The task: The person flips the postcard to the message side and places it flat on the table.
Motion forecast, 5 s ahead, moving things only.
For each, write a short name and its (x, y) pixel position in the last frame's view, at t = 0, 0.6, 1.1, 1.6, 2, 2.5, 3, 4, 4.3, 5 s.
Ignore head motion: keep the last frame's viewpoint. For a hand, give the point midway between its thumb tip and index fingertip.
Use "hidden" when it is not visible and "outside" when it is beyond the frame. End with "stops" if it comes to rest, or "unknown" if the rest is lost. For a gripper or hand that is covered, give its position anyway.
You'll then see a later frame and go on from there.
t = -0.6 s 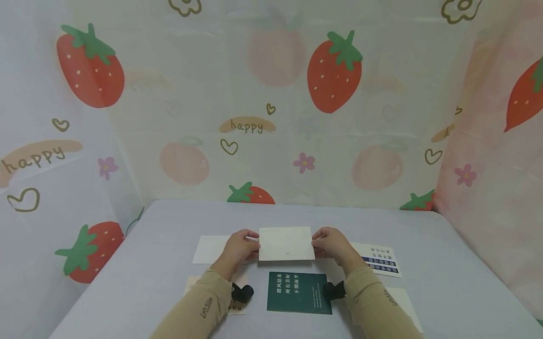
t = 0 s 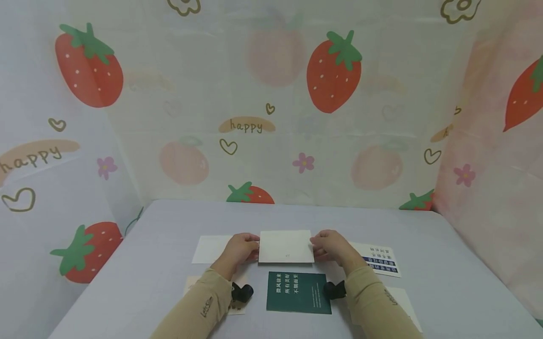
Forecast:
left hand: (257, 236) (257, 237) (258, 237) (257, 236) (256, 235) (257, 236) (258, 236) (272, 228) (281, 227) (298, 228)
right hand: (305, 237) (305, 237) (306, 239) (307, 239) (307, 239) (307, 238) (306, 237) (323, 232) (334, 235) (360, 237)

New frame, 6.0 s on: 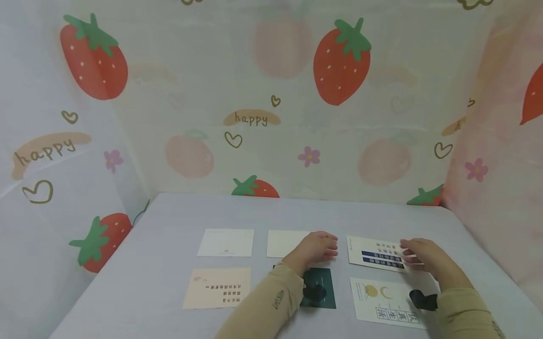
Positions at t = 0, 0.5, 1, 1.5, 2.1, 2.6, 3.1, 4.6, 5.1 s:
left hand: (329, 236) (334, 243) (335, 244) stops

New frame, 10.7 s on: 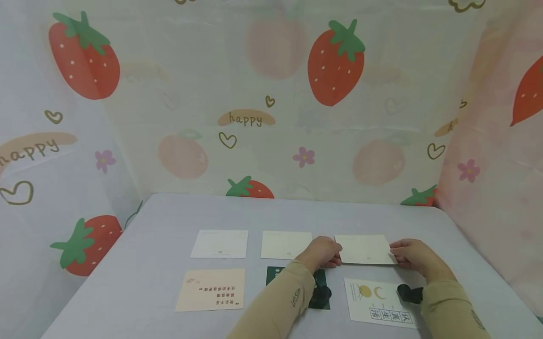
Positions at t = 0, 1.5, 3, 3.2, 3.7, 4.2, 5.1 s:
left hand: (333, 246) (335, 244) (335, 261) (335, 263) (338, 264) stops
right hand: (380, 244) (383, 240) (402, 262) stops

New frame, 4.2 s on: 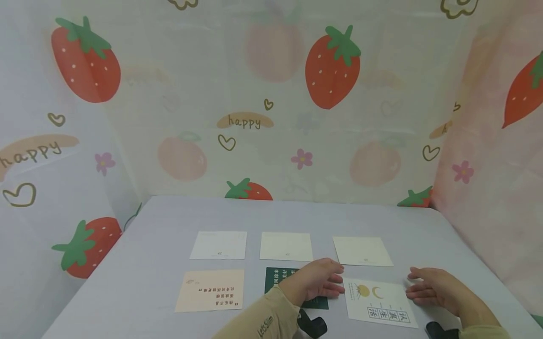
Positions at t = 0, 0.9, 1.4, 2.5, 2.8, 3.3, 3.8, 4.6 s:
white postcard with sun and moon design: (379, 302) (380, 300) (381, 301) (378, 294) (375, 284) (370, 280) (369, 278) (370, 270)
right hand: (399, 266) (398, 265) (397, 265) (392, 267) (389, 264) (382, 268) (382, 271) (386, 267)

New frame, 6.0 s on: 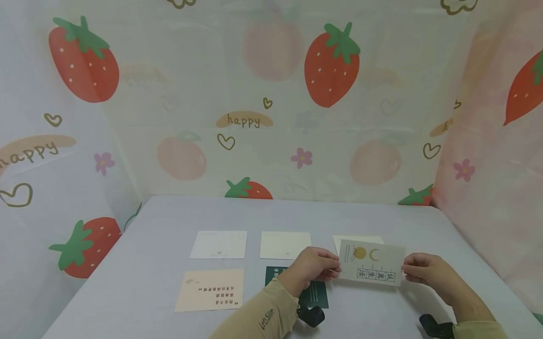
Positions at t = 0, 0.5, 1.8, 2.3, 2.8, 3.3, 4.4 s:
white postcard with sun and moon design: (371, 263) (372, 262) (374, 268) (374, 273) (373, 275) (374, 282) (377, 285)
right hand: (388, 261) (387, 260) (388, 258) (386, 264) (386, 266) (389, 274) (393, 276)

